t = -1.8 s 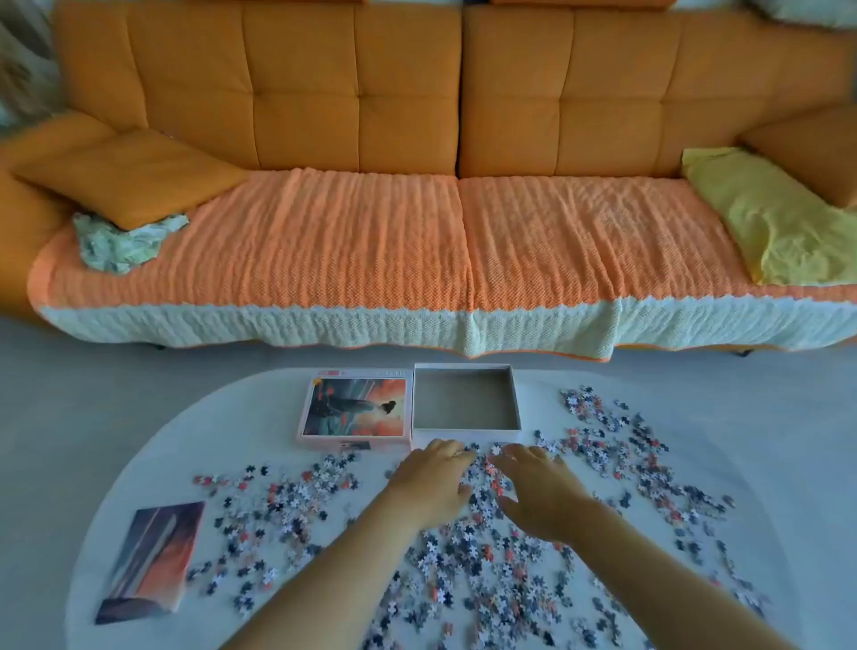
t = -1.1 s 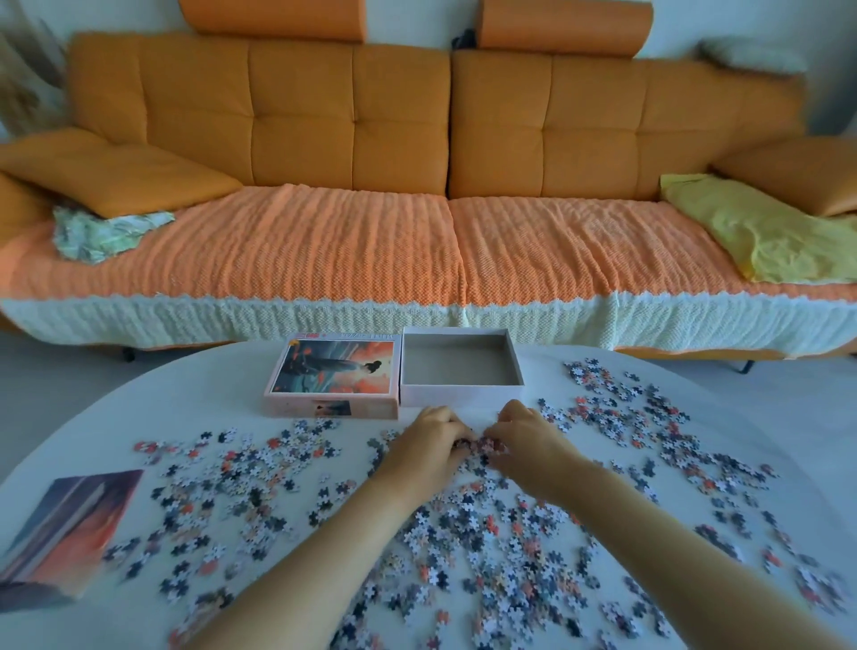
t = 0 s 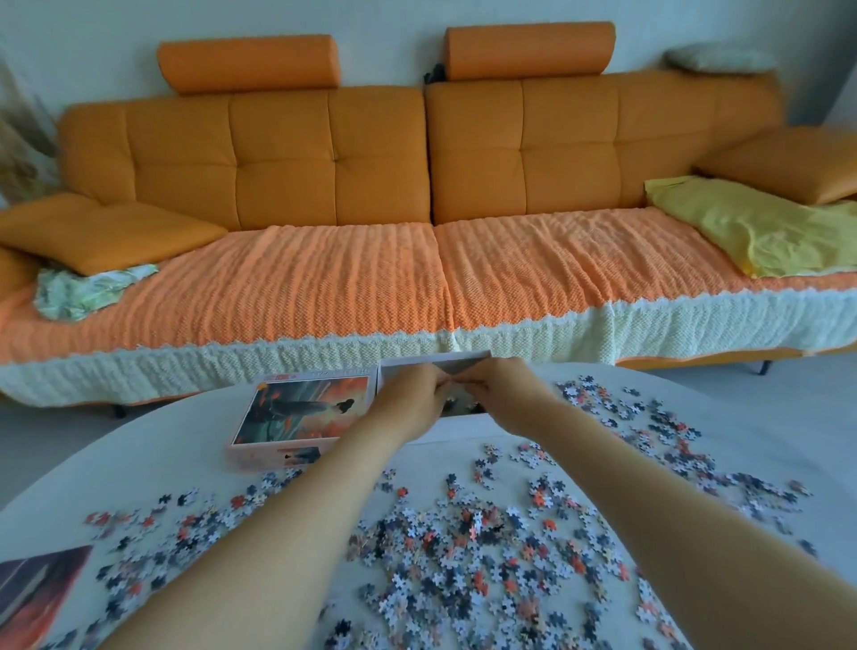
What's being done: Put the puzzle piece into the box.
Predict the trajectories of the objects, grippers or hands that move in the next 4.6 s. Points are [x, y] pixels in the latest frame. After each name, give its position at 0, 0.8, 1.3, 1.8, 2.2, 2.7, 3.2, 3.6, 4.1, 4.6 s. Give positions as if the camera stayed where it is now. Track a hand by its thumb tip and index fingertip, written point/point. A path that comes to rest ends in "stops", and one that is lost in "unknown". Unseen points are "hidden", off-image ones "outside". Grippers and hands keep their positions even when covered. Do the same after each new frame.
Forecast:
open white puzzle box tray: [449, 389] [452, 471] [445, 494] stops
handful of puzzle pieces: hidden hidden [464, 606] [452, 601] [444, 492] [452, 503] hidden hidden hidden hidden
handful of puzzle pieces: hidden hidden hidden hidden hidden hidden hidden [432, 625] [431, 600] [427, 483]
left hand: [449, 382]/[455, 402] [439, 508]/[451, 504] [456, 626]/[469, 568] [424, 604]/[448, 590] [415, 497]/[430, 486] [434, 483]/[440, 470] [422, 562]/[431, 535] outside/[441, 572] [416, 615]/[434, 584] [407, 490]/[420, 464]
right hand: [472, 375]/[455, 381] [508, 499]/[471, 490] [489, 599]/[459, 566] [469, 614]/[445, 596] [481, 501]/[463, 496] [487, 491]/[461, 489] [458, 560]/[433, 564] [471, 615]/[432, 593] [445, 621]/[438, 612] [448, 486]/[446, 471]

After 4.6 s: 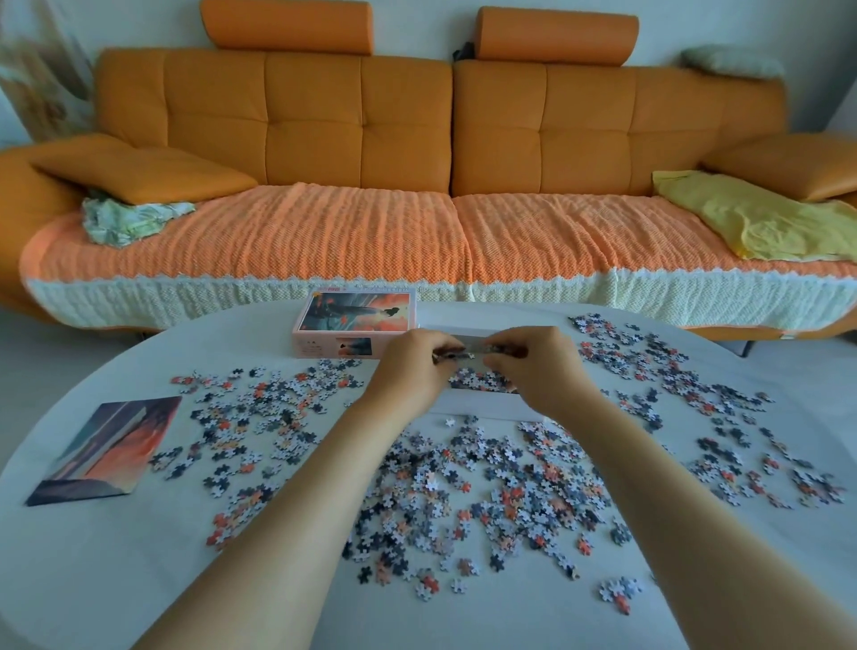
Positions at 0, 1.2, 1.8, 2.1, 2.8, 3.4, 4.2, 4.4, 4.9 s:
handful of puzzle pieces: hidden hidden [451, 463] [449, 459] [460, 370] [469, 379] hidden hidden hidden
handful of puzzle pieces: hidden hidden hidden hidden hidden hidden hidden [520, 472] [495, 460]
left hand: [456, 357]/[465, 341] [453, 459]/[437, 421] [444, 480]/[446, 424] [437, 473]/[446, 440] [459, 375]/[460, 365] [468, 373]/[470, 372] [508, 469]/[507, 433] [530, 522]/[509, 419] [492, 481]/[484, 410]
right hand: [489, 356]/[487, 347] [461, 452]/[433, 428] [480, 474]/[456, 428] [453, 475]/[447, 435] [477, 380]/[469, 369] [487, 376]/[467, 378] [546, 466]/[500, 449] [541, 480]/[529, 428] [510, 475]/[515, 416]

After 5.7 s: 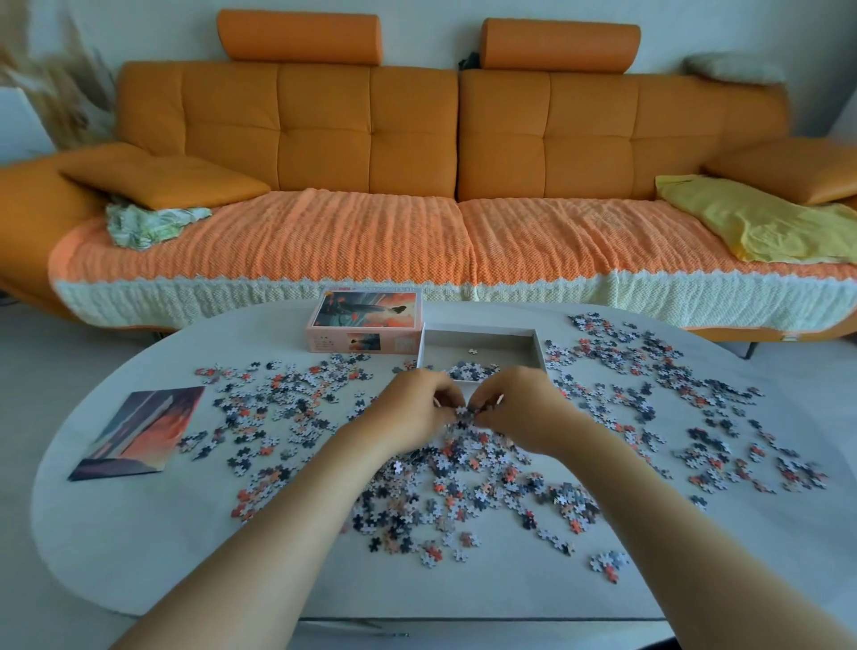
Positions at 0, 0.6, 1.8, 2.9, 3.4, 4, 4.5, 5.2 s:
handful of puzzle pieces: [463, 411] [467, 359] hidden hidden hidden hidden hidden hidden
handful of puzzle pieces: hidden hidden hidden [472, 458] [467, 449] [470, 366] [485, 369] hidden
left hand: [454, 409]/[462, 406] [451, 347]/[460, 340] [458, 394]/[464, 387] [467, 492]/[462, 414] [451, 449]/[470, 424] [462, 373]/[468, 360] [477, 354]/[484, 351] [447, 409]/[450, 397]
right hand: [478, 417]/[470, 411] [483, 348]/[474, 343] [498, 399]/[473, 395] [499, 474]/[488, 411] [472, 463]/[461, 437] [485, 382]/[479, 376] [501, 353]/[483, 353] [477, 412]/[453, 409]

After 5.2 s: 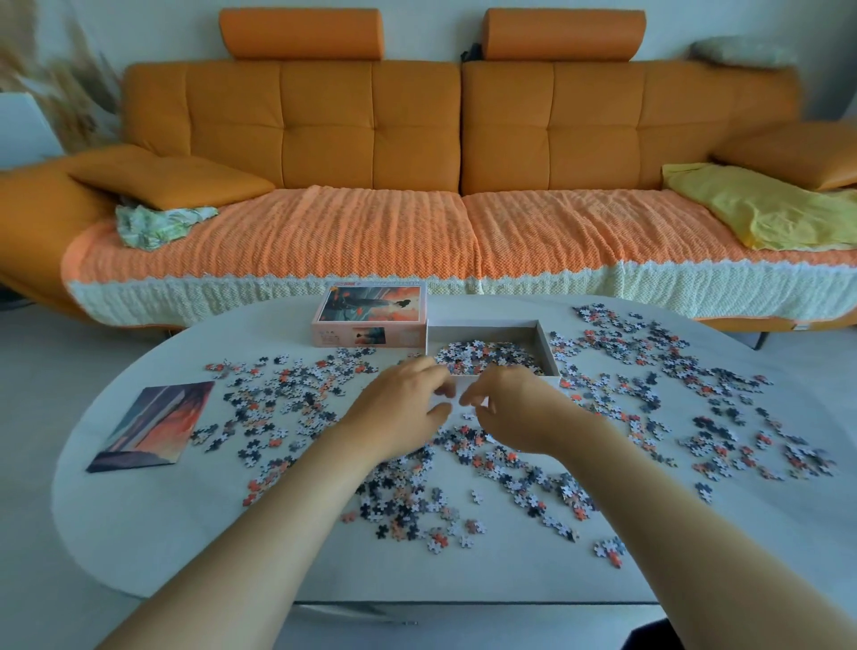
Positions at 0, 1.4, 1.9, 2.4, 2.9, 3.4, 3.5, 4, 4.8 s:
handful of puzzle pieces: [469, 446] [446, 434] [451, 405] [478, 352] hidden hidden hidden hidden hidden
left hand: [451, 400]/[454, 388] [456, 453]/[453, 423] [445, 412]/[448, 404] [466, 349]/[478, 350] [472, 379]/[466, 352] [538, 528]/[518, 422] [535, 544]/[523, 430] [484, 534]/[465, 422] [489, 497]/[475, 411]
right hand: [481, 402]/[458, 400] [441, 455]/[445, 424] [462, 406]/[452, 402] [488, 341]/[476, 335] [495, 361]/[476, 363] [547, 483]/[571, 427] [553, 496]/[574, 434] [468, 453]/[467, 416] [484, 444]/[468, 397]

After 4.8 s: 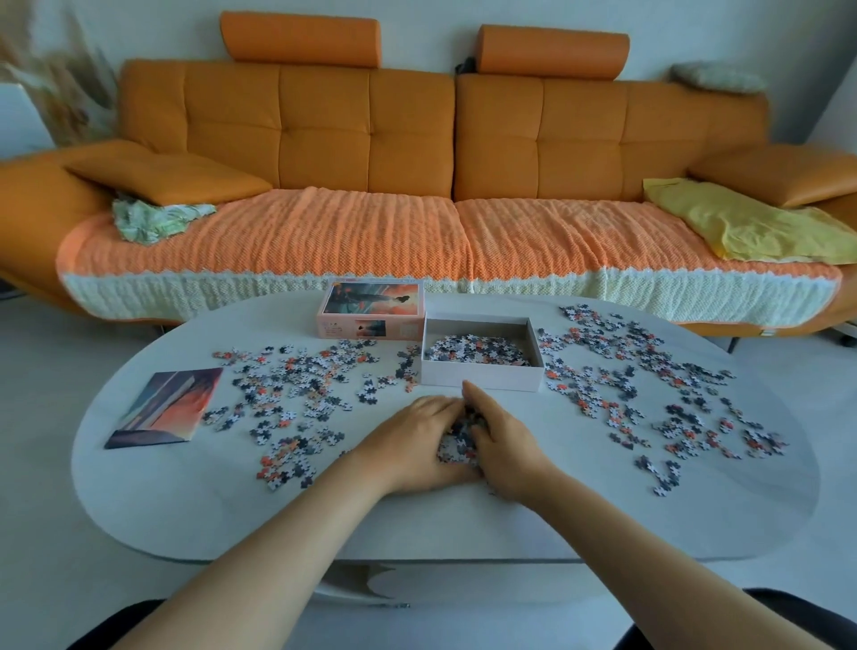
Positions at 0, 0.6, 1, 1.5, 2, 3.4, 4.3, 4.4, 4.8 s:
handful of puzzle pieces: [459, 440] [442, 424] [448, 418] [466, 333] [467, 351] hidden hidden hidden hidden
handful of puzzle pieces: hidden hidden hidden [459, 415] [459, 415] [448, 422] [466, 342] stops
left hand: [485, 469]/[472, 395] [445, 436]/[443, 399] [439, 425]/[442, 414] [456, 332]/[459, 326] [456, 339]/[461, 338] [449, 438]/[450, 397] [457, 337]/[464, 334] [454, 344]/[462, 333] [458, 380]/[458, 353]
right hand: [480, 425]/[465, 383] [443, 435]/[449, 405] [463, 422]/[452, 414] [482, 334]/[476, 332] [478, 338]/[462, 341] [445, 443]/[452, 408] [473, 343]/[464, 343] [478, 343]/[464, 336] [475, 363]/[473, 375]

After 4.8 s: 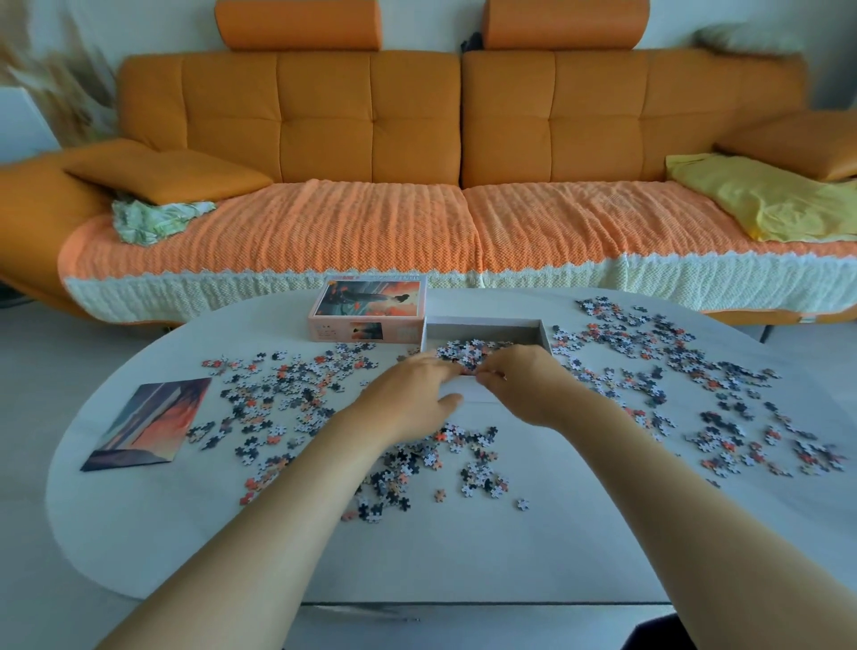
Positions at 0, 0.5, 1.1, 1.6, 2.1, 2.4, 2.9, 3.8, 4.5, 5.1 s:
handful of puzzle pieces: hidden hidden hidden hidden hidden [461, 444] [457, 442] [472, 374] [466, 375] hidden
small heap of puzzle pieces: [422, 462] [379, 476] [372, 467] [450, 472] [447, 480] [458, 472] [458, 472] [458, 472] [458, 472] [456, 461]
left hand: [461, 389]/[462, 358] [369, 507]/[342, 397] [381, 487]/[365, 411] [475, 514]/[450, 414] [457, 437]/[467, 405] [447, 415]/[447, 361] [450, 455]/[450, 410] [459, 376]/[466, 373] [447, 398]/[451, 388] [449, 490]/[449, 426]
right hand: [481, 370]/[479, 382] [405, 452]/[403, 405] [379, 494]/[377, 434] [456, 474]/[456, 417] [454, 447]/[453, 404] [499, 396]/[488, 360] [481, 441]/[465, 420] [490, 376]/[485, 372] [472, 409]/[457, 405] [469, 477]/[468, 421]

